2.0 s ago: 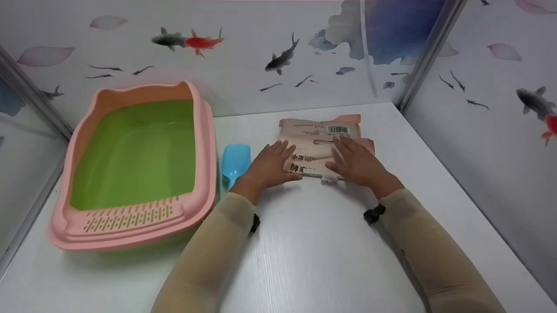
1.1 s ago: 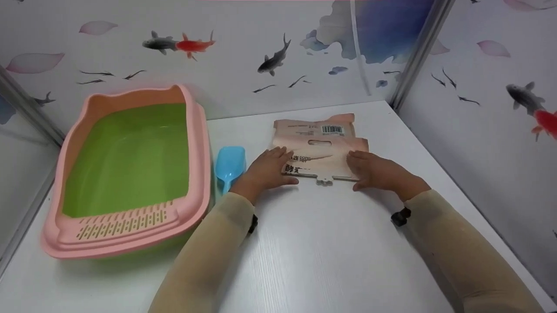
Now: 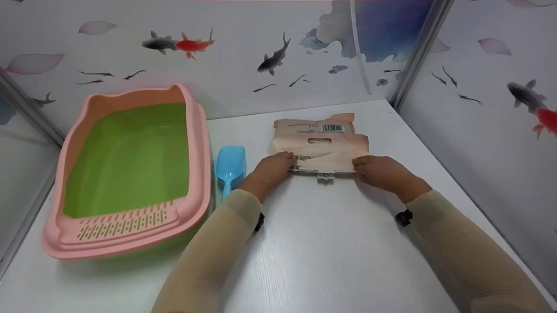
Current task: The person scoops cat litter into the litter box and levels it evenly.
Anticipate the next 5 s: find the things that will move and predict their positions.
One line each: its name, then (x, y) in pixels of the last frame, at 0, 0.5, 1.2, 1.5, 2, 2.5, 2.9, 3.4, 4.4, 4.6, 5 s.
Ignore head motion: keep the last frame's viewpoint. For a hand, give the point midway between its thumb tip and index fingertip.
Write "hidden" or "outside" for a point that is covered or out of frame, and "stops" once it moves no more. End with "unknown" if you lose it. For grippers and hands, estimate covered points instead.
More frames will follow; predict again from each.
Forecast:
white sealing clip: (326, 175) (326, 169) (324, 163) (323, 160) (321, 161) (319, 161) (317, 162) (319, 161) (318, 162) stops
left hand: (298, 170) (295, 167) (294, 160) (292, 159) (288, 158) (292, 157) (319, 160) (325, 164) (322, 165) stops
right hand: (360, 173) (358, 173) (352, 161) (352, 159) (351, 158) (350, 157) (345, 157) stops

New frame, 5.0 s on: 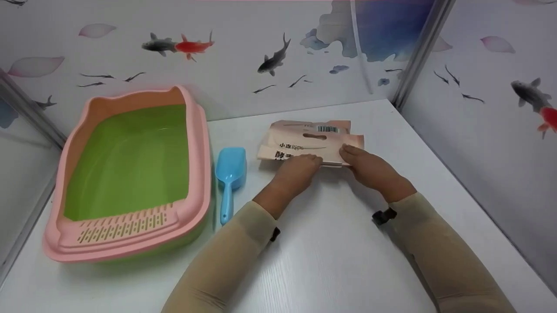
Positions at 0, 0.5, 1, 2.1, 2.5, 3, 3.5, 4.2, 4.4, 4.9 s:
white sealing clip: (314, 163) (307, 165) (297, 172) (286, 202) (286, 205) (285, 208) stops
left hand: (321, 166) (315, 168) (304, 177) (292, 207) (290, 211) (291, 215) (292, 217) (295, 202) (294, 185) (291, 159)

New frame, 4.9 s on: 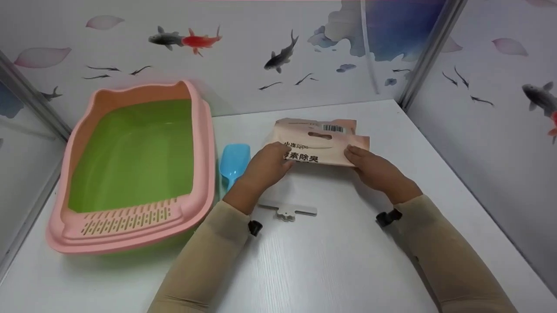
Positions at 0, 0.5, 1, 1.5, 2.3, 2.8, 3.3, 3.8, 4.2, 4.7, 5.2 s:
pink cat litter bag: (317, 142) (317, 143) (318, 143) (318, 143) (319, 144) (320, 145) (322, 147) (323, 147) (322, 147) (318, 149) (318, 155)
left hand: (296, 158) (285, 147) (277, 146) (278, 154) (279, 148) (279, 149) (279, 150) (280, 151) (282, 160) (279, 169) (271, 170)

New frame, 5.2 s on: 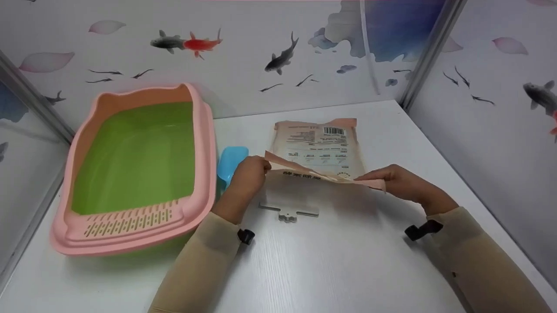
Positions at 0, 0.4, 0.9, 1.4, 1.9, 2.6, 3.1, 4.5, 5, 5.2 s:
pink cat litter bag: (319, 156) (317, 165) stops
left hand: (272, 171) (266, 174) (290, 180) (289, 191) (290, 188) (298, 186) (299, 187) (314, 191) stops
right hand: (363, 185) (361, 196) (360, 202) (362, 203) (351, 201) (329, 201) (325, 193) (326, 186) (328, 182) (329, 181)

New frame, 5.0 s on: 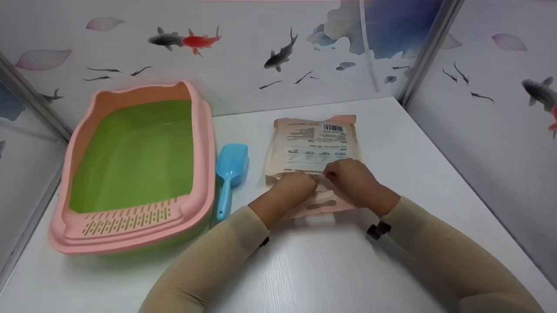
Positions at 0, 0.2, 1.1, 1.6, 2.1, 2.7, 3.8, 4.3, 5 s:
left hand: (314, 192) (314, 192) (312, 194) (315, 199) (312, 202) (314, 204) unknown
right hand: (328, 179) (328, 178) (331, 170) (334, 158) (337, 145) (336, 143) (330, 149) (329, 152) (322, 154)

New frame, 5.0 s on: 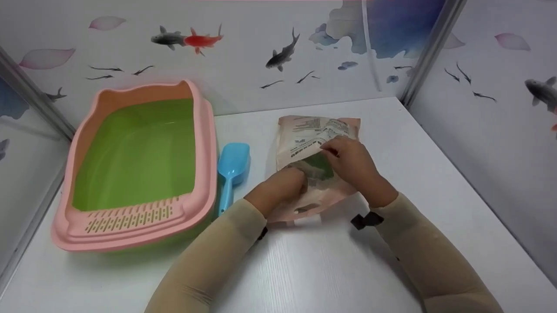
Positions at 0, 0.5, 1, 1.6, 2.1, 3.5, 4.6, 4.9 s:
left hand: (307, 191) (307, 189) (310, 182) (313, 187) (310, 190) (289, 164) (239, 185) (234, 192)

